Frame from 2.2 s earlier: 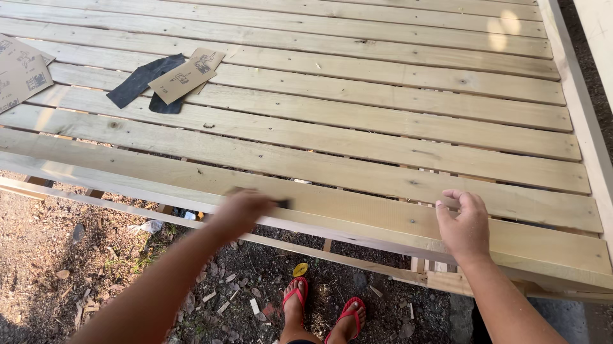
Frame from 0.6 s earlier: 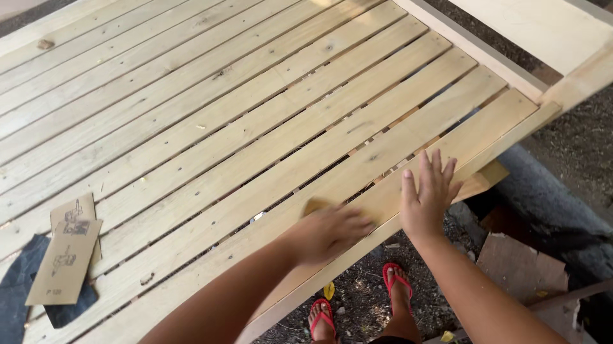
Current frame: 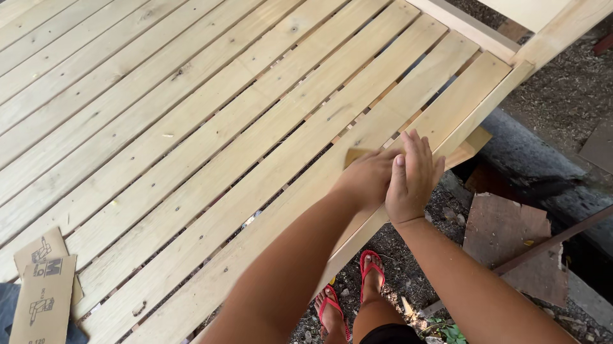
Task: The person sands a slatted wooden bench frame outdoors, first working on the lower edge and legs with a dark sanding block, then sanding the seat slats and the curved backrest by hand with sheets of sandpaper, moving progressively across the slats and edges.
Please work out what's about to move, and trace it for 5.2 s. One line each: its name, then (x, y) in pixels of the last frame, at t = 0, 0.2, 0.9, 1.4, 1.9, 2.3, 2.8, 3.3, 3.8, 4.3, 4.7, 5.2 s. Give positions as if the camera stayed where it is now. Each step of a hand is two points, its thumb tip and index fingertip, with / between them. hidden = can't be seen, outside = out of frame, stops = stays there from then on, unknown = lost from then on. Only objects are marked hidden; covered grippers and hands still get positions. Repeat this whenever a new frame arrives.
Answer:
folded brown sandpaper piece: (364, 161) (346, 180) (367, 154) (283, 244) (282, 249) (316, 165) (280, 132) (249, 276) (355, 157) (270, 255) (301, 200) (306, 228)
left hand: (396, 187)/(407, 172) (374, 210)/(388, 192) (397, 186)/(408, 168) (300, 274)/(319, 259) (298, 280)/(316, 259) (345, 174)/(356, 160) (284, 140)/(289, 131) (271, 312)/(288, 289) (383, 195)/(399, 177) (291, 284)/(311, 262) (313, 230)/(334, 216) (334, 262)/(348, 235)
right hand: (400, 156)/(405, 132) (401, 156)/(405, 131) (400, 156)/(408, 132) (395, 154)/(404, 131) (394, 154)/(402, 132) (392, 156)/(400, 133) (390, 152)/(398, 131) (393, 153)/(398, 132) (398, 152)/(404, 133) (416, 155)/(417, 129) (421, 153)/(420, 129) (428, 153)/(423, 128)

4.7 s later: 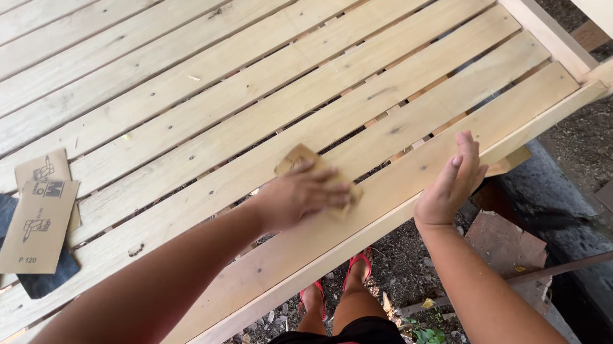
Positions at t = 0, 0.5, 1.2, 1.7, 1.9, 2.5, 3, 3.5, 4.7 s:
folded brown sandpaper piece: (317, 179) (316, 208) (246, 262) (414, 137) (320, 196) (302, 178) (318, 169) (264, 222) (384, 145)
left hand: (322, 212)/(346, 203) (337, 248)/(357, 225) (264, 298)/(283, 280) (442, 179)/(456, 167) (339, 232)/(358, 216) (317, 205)/(334, 188) (339, 192)/(354, 172) (284, 215)/(266, 197) (372, 162)/(372, 166)
right hand: (459, 159)/(460, 133) (467, 160)/(464, 133) (466, 154)/(466, 128) (467, 151)/(465, 128) (460, 146)/(465, 125) (432, 131)/(437, 118) (402, 98)/(406, 84) (365, 116)/(362, 99) (390, 153)/(391, 146)

